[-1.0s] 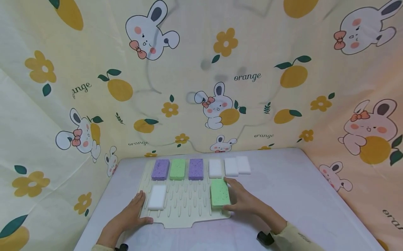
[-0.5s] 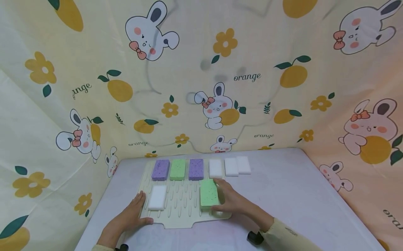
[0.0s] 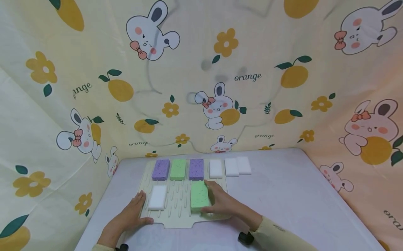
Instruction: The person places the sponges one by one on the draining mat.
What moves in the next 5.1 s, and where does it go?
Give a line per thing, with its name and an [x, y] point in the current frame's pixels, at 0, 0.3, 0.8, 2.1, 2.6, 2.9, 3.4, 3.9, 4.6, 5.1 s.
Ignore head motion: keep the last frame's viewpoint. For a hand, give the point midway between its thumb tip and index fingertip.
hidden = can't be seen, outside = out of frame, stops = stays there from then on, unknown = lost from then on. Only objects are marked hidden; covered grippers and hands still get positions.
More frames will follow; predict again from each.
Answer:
green sponge: [200, 195] [194, 195] [186, 195] [176, 197] stops
right hand: [207, 194] [202, 195] [192, 194] [183, 196] [186, 195] [190, 192] [201, 190] [215, 186] [238, 175] [244, 167]

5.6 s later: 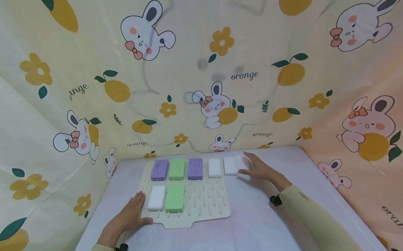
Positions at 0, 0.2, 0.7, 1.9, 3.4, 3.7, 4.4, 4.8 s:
white sponge: [242, 164] [242, 164] [243, 163] [246, 162] [233, 175] [229, 178] [216, 186] [210, 190]
right hand: [245, 161] [246, 162] [248, 163] [251, 162] [239, 175] [236, 178] [222, 186] [216, 190]

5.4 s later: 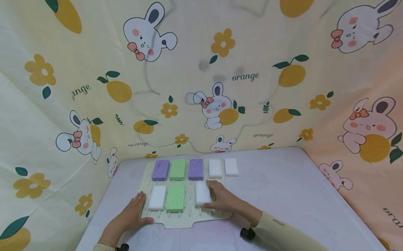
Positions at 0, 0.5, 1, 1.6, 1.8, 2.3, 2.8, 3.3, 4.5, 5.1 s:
right hand: [208, 193] [204, 194] [203, 194] [212, 187] [216, 183] [228, 174] [235, 168] [237, 166] [237, 166] [240, 168]

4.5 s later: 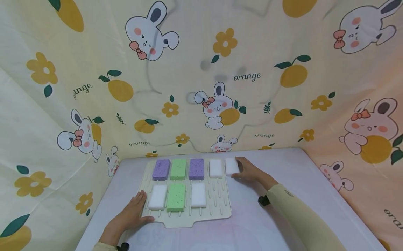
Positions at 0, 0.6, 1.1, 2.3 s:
white sponge: [232, 166] [236, 167] [235, 172] [222, 189]
right hand: [237, 166] [241, 167] [240, 172] [228, 188]

